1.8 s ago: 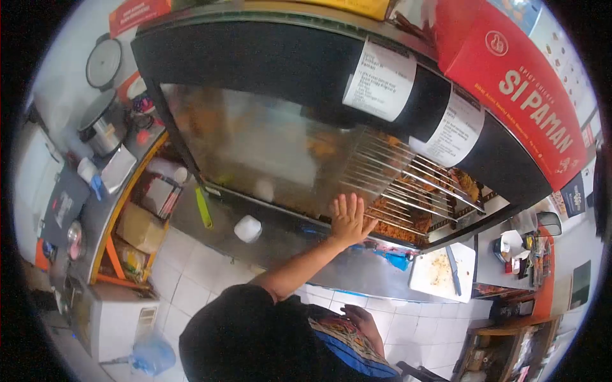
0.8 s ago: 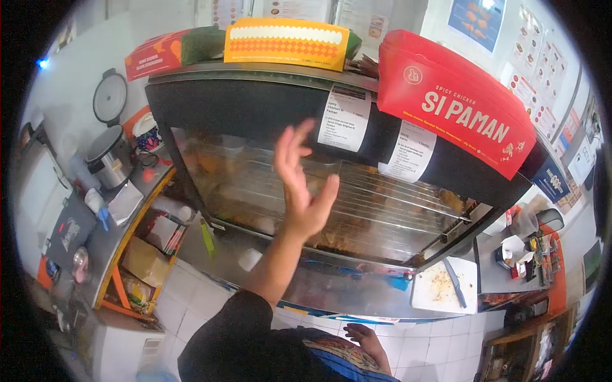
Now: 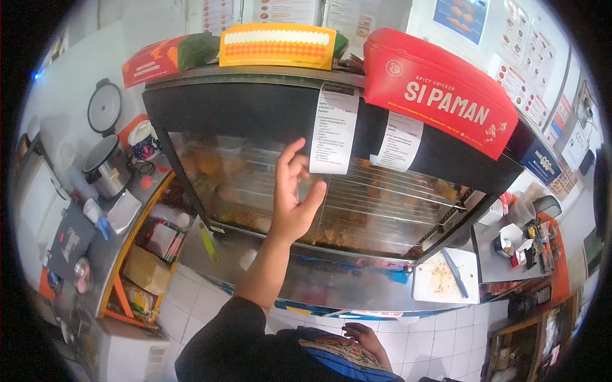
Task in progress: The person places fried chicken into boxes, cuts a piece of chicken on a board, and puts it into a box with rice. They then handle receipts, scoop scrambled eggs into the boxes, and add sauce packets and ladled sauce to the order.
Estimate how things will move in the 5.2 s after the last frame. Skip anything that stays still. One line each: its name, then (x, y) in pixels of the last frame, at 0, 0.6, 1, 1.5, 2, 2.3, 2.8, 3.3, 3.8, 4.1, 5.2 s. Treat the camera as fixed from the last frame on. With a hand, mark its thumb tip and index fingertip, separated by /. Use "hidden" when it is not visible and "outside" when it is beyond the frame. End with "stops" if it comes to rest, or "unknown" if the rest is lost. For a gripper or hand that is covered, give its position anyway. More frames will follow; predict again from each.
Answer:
small white order receipt: hidden hidden hidden hidden hidden hidden hidden (508, 243) (508, 243) (506, 243) (518, 262)
small white order receipt: hidden hidden hidden hidden hidden hidden hidden (522, 256) (522, 256) (522, 256) (522, 269)
left hand: (325, 184)/(303, 141) (325, 185)/(305, 144) (327, 186)/(305, 146) (330, 189)/(305, 144) (389, 292)/(399, 265) (400, 381)/(422, 379) outside (489, 346)/(492, 340) (510, 247)/(509, 241) (505, 242)/(504, 235) (516, 261)/(516, 259)
right hand: (350, 331)/(346, 326) (349, 331)/(346, 326) (351, 333)/(348, 328) (353, 332)/(351, 327) (350, 344)/(345, 335) (364, 347)/(358, 338) (430, 372)/(427, 363) (475, 359)/(471, 358) (528, 301)/(526, 300) (532, 284)/(531, 282) (526, 272)/(525, 268)

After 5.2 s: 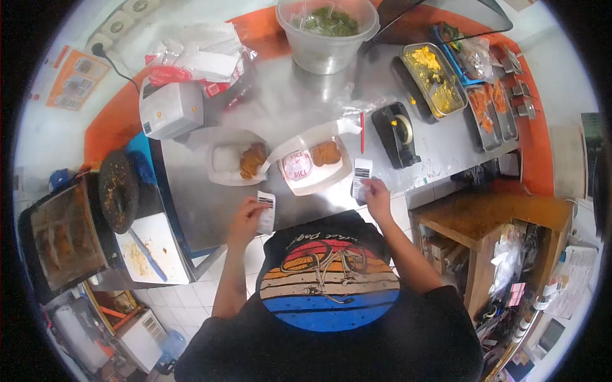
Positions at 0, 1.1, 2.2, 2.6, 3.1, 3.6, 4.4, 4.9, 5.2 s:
small white order receipt: (266, 211) (260, 196) (264, 204) stops
small white order receipt: (361, 179) (350, 193) (347, 186) (348, 178) stops
portion of green leaves: hidden hidden hidden hidden (324, 26) (316, 15) (335, 162) (348, 163) (348, 163)
metal scoop spoon: (438, 81) (438, 81) (438, 81) (438, 81) (438, 81) (438, 81) (454, 77) (448, 65) (443, 68)
left hand: (259, 208)/(263, 201) (255, 203)/(251, 188) (245, 202)/(246, 191) (270, 106)/(271, 102) (338, 27)/(336, 20) (340, 6)/(336, 6) (382, 138)/(376, 129) (445, 98)/(431, 84) (442, 100)/(426, 85)
right hand: (369, 191)/(364, 180) (345, 200)/(345, 185) (357, 198)/(352, 183) (400, 199)/(404, 186) (460, 211)/(463, 205) (478, 127)/(475, 122) (455, 86)/(454, 87) (449, 77)/(449, 76) (445, 79)/(445, 79)

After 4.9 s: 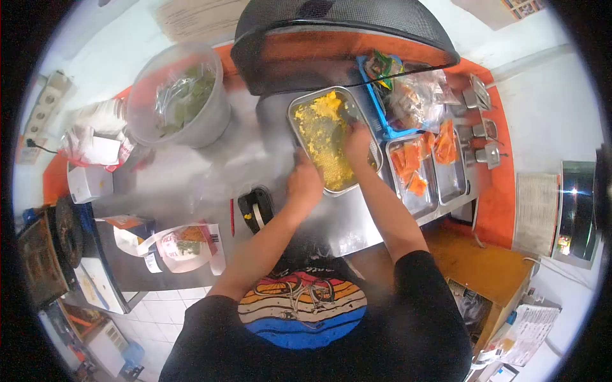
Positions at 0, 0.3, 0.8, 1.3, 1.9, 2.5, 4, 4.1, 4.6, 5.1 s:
metal scoop spoon: (348, 113) (342, 116) (341, 127) (330, 146) (312, 114) (333, 164) (339, 177) (340, 175) (225, 237) (209, 237)
scoopful of scrambled egg: hidden hidden hidden hidden hidden (332, 176) (334, 178) (336, 174) (216, 242) (200, 252)
left hand: (318, 170)/(299, 151) (320, 169)/(298, 150) (318, 169)/(303, 150) (315, 168)/(304, 148) (317, 168)/(307, 148) (316, 167)/(309, 151) (317, 167)/(307, 153) (313, 169)/(303, 156) (160, 270)/(157, 267) (159, 283)/(155, 279)
right hand: (349, 128)/(352, 127) (345, 131)/(347, 130) (348, 139)/(351, 140) (342, 152)/(345, 152) (322, 131)/(325, 127) (348, 171)/(349, 170) (351, 178)/(352, 183) (353, 176)/(353, 181) (233, 239)/(239, 240) (213, 248)/(214, 243)

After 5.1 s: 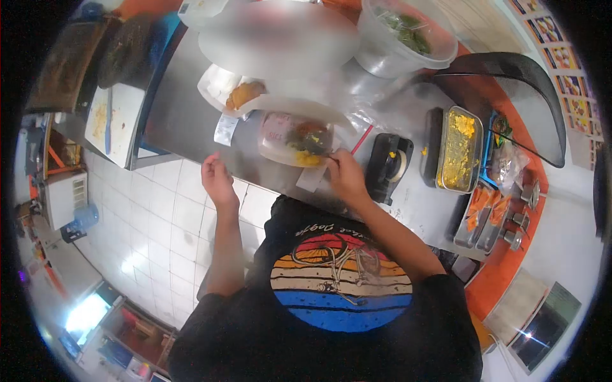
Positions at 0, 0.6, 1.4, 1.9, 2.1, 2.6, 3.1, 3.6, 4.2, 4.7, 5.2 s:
metal scoop spoon: (315, 150) (326, 153) (449, 179) (470, 154) stops
shiny gold sauce packet: hidden hidden hidden hidden hidden hidden (514, 145) (544, 162) (397, 204) (335, 153) (339, 164)
left hand: (221, 160)/(218, 154) (222, 137)/(222, 130) (301, 145)/(302, 136) (482, 282)/(485, 271) (470, 287)/(470, 278) (468, 269)/(470, 259) (436, 287)/(436, 278) (471, 261)/(471, 251) (426, 240)/(421, 231) (403, 177)/(394, 165) (464, 237)/(463, 231)
right hand: (330, 163)/(333, 159) (329, 168)/(336, 166) (458, 195)/(454, 196) (496, 240)/(496, 236) (503, 248)/(505, 245) (538, 163)/(539, 158) (513, 149)/(512, 148) (548, 169)/(547, 169) (510, 229)/(509, 224) (500, 236)/(499, 234) (518, 191)/(519, 186)

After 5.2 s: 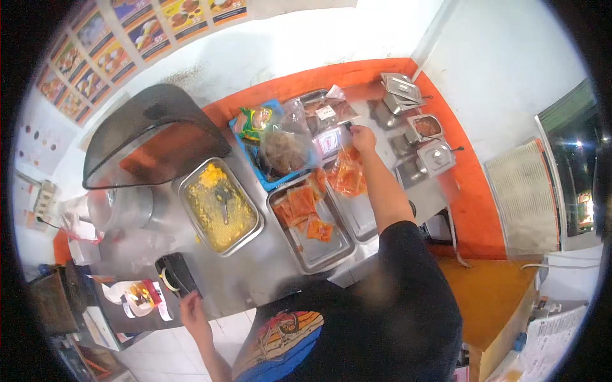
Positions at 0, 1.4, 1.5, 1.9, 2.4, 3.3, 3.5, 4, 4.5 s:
small clear plastic bag: (342, 134) (335, 224) (327, 237) (306, 264) (308, 277) (423, 181) (435, 161) (406, 146) (395, 144)
left hand: (198, 300)/(196, 295) (322, 230)/(320, 217) (316, 239)/(316, 228) (288, 266)/(288, 264) (309, 278)/(307, 272) (423, 185)/(422, 179) (434, 175)/(438, 158) (412, 155)/(405, 133) (401, 154)/(391, 130)
right hand: (353, 133)/(351, 127) (350, 209)/(343, 212) (345, 226)/(338, 228) (323, 253)/(322, 249) (313, 275)/(312, 271) (423, 178)/(429, 175) (427, 165)/(432, 163) (414, 93)/(412, 88) (413, 96)/(410, 91)

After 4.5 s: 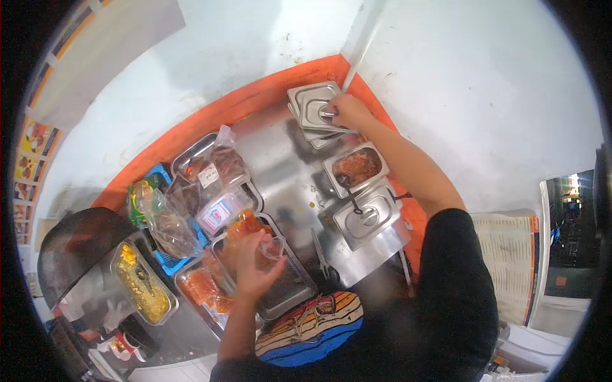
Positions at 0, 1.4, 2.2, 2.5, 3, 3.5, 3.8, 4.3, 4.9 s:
small clear plastic bag: (272, 249) (285, 240) (291, 226) (295, 224) (299, 208) (308, 116) (318, 106) (324, 103) (326, 100)
stack of steel pan lids: (320, 107) (365, 165) stops
black long-handled ladle: (364, 118) (364, 118) (339, 110) (346, 111) (336, 117) (345, 105) (360, 97) (370, 100) (368, 97)
left hand: (283, 257)/(262, 231) (292, 252)/(275, 224) (300, 237)/(284, 208) (304, 235)/(290, 206) (312, 215)/(295, 183) (321, 125)/(302, 93) (327, 114)/(310, 83) (334, 111)/(316, 81) (336, 108)/(319, 78)
right hand: (337, 120)/(333, 113) (369, 170)/(374, 161) (345, 108)/(344, 110) (355, 106)/(353, 108) (359, 114)/(357, 114) (377, 117)/(374, 116) (396, 110)/(390, 111) (402, 114)/(395, 111) (400, 117)/(392, 115)

